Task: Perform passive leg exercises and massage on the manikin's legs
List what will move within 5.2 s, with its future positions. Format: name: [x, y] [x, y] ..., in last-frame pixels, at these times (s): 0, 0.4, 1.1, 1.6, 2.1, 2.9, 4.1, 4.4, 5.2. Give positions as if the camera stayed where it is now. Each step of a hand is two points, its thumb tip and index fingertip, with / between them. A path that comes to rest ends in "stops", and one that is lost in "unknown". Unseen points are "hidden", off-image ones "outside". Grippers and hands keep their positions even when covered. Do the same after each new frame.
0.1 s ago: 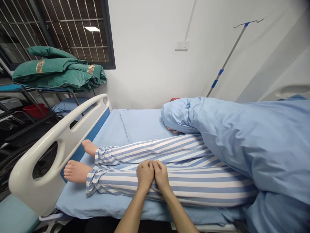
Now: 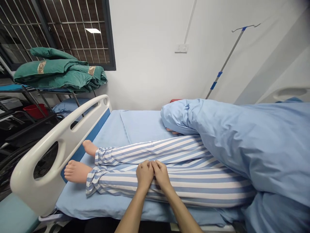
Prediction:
left hand: [150, 162]/[152, 169] [150, 164]/[152, 172] [162, 161]/[164, 170] [162, 162]/[164, 169] [174, 160]/[170, 169] [179, 164]/[181, 174] [193, 165]/[195, 175] [191, 164]/[195, 174] [203, 165]/[200, 174]
right hand: [153, 160]/[158, 170] [160, 165]/[167, 174] [165, 162]/[170, 171] [176, 162]/[183, 173] [182, 162]/[185, 173] [185, 163]/[191, 174] [197, 164]/[200, 176] [195, 164]/[198, 175] [210, 164]/[215, 177]

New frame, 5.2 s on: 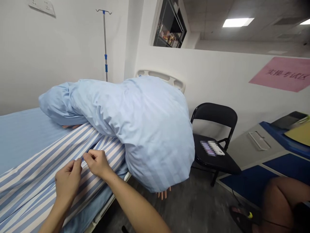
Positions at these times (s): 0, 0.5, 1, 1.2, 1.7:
left hand: [81, 159]/[78, 172] [87, 156]/[89, 167] [87, 157]/[87, 168] [86, 159]/[86, 170] outside
right hand: [85, 154]/[93, 162] [87, 153]/[94, 161] [97, 142]/[103, 148] [98, 145]/[103, 150] [96, 147]/[104, 150]

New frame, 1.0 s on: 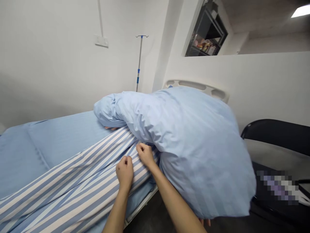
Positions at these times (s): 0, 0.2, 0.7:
left hand: [128, 157]/[129, 166] [128, 158]/[128, 168] [28, 204]/[20, 224]

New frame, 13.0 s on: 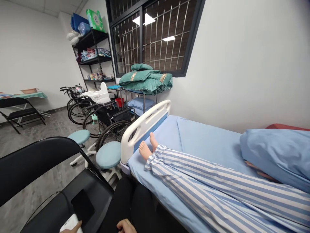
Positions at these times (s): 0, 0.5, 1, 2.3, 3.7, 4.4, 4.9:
manikin's left leg in striped pajamas: [206, 199] [206, 199] [206, 199] [291, 177] [217, 210] outside [240, 200]

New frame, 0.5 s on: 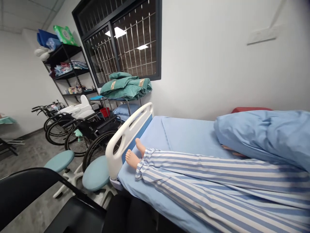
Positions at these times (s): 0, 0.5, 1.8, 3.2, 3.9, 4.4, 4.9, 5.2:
manikin's left leg in striped pajamas: [194, 197] [194, 197] [240, 160] [204, 205] [254, 159] [213, 192] [198, 200] [199, 199]
right hand: [121, 182]/[120, 178] [141, 184]/[137, 178] [192, 103]/[186, 93] [136, 176]/[139, 164] [216, 79]/[200, 71] [137, 146]/[144, 134] [140, 175]/[141, 167] [139, 175]/[141, 167]

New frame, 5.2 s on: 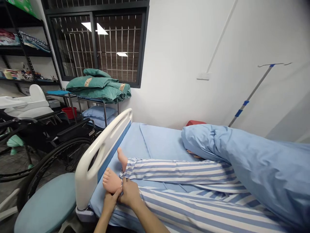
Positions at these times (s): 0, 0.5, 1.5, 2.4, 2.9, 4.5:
manikin's left leg in striped pajamas: [183, 208] [204, 204] [235, 198] [179, 200] [183, 208] [178, 208]
left hand: [121, 188]/[120, 186] [132, 159]/[129, 155] [180, 132]/[165, 114] [122, 188]/[120, 184] stops
right hand: [121, 196]/[123, 184] [126, 172]/[133, 158] [162, 142]/[159, 127] [121, 192]/[121, 182] [119, 192]/[120, 179] [121, 183]/[119, 173]

